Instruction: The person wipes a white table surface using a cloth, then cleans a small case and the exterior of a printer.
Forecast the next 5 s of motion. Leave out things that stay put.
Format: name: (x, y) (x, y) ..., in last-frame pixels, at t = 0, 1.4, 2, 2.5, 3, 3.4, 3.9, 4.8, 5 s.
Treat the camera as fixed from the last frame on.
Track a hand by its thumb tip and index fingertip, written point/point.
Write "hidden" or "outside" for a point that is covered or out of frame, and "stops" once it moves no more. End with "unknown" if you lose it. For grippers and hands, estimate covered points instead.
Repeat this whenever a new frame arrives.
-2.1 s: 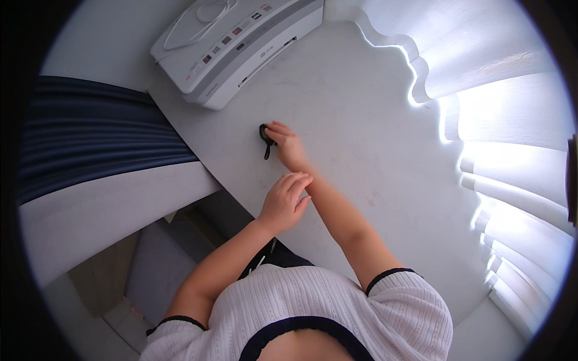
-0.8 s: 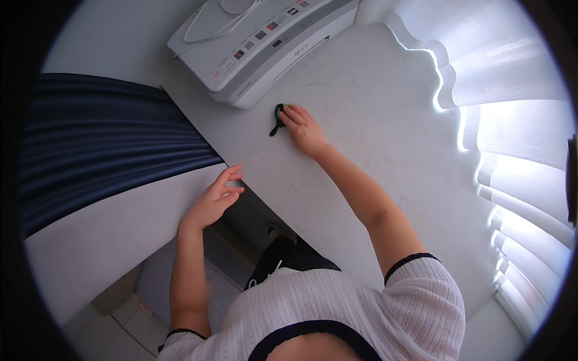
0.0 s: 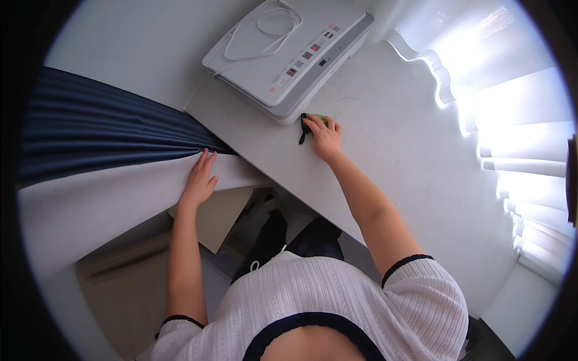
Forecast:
green cloth with black trim: (312, 122) (345, 176) (294, 161) (286, 132) (231, 90) (226, 102) (288, 161) (388, 271) (393, 289)
navy curtain with white lining: (117, 167) (127, 134) (128, 128) (114, 132) (99, 157) (111, 154) (115, 130) (140, 138) (92, 113)
left hand: (215, 178)/(215, 153) (213, 165)/(215, 141) (220, 158)/(221, 138) (213, 151)/(203, 125) (209, 146)/(196, 120) (208, 147)/(197, 122) (208, 146)/(199, 120) (280, 192)/(275, 168) (340, 235)/(345, 214)
right hand: (316, 133)/(306, 120) (340, 184)/(338, 175) (278, 169)/(294, 157) (278, 143)/(289, 129) (229, 98)/(233, 85) (220, 115)/(215, 110) (275, 178)/(275, 171) (393, 274)/(399, 265) (403, 295)/(405, 275)

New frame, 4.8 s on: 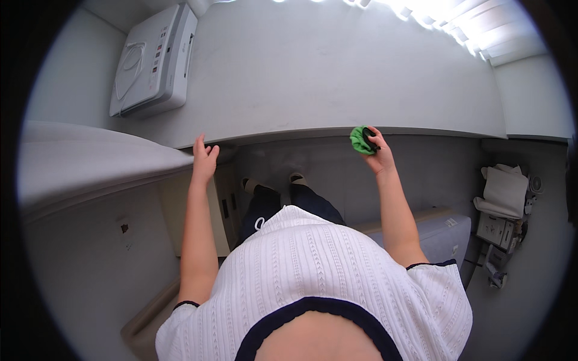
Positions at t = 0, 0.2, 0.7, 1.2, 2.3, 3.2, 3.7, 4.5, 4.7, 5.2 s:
green cloth with black trim: (363, 140) (361, 134) (287, 117) (190, 90) (170, 41) (159, 25) (133, 75) (132, 110) (150, 40) (151, 99)
white power cord: (132, 67) (132, 67) (132, 67) (132, 67) (134, 61) (97, 67) (86, 83) (87, 83) (93, 70) (124, 44)
navy curtain with white lining: (95, 162) (62, 163) stops
left hand: (216, 146)/(202, 134) (270, 129)/(264, 114) (279, 131)/(284, 129) (185, 96)/(192, 91) (156, 65)/(152, 56) (101, 76)/(98, 77) (91, 91)/(87, 91) (90, 90)/(88, 89) (97, 76)/(95, 76) (131, 49)/(125, 51)
right hand: (370, 138)/(369, 127) (377, 131)/(358, 114) (300, 114)/(280, 98) (190, 95)/(192, 85) (177, 46)/(167, 41) (165, 24)/(156, 24) (140, 63)/(131, 67) (140, 104)/(132, 111) (156, 38)/(147, 39) (161, 96)/(150, 100)

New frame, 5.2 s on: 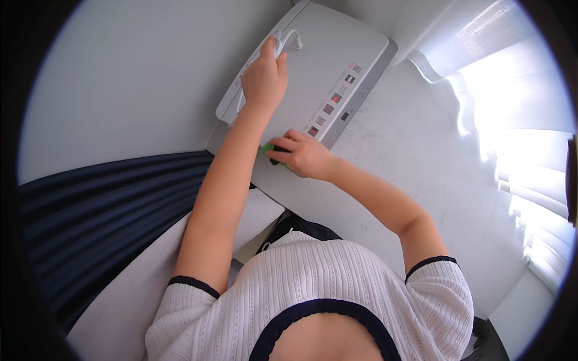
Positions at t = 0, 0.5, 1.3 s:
green cloth with black trim: (275, 152) (387, 38) (294, 165)
white power cord: (279, 43) (286, 68) (271, 115)
left hand: (283, 55)/(272, 44) (311, 89)/(305, 63) (285, 215)/(281, 198)
right hand: (288, 159)/(273, 155) (392, 45)/(387, 31) (298, 178)/(291, 166)

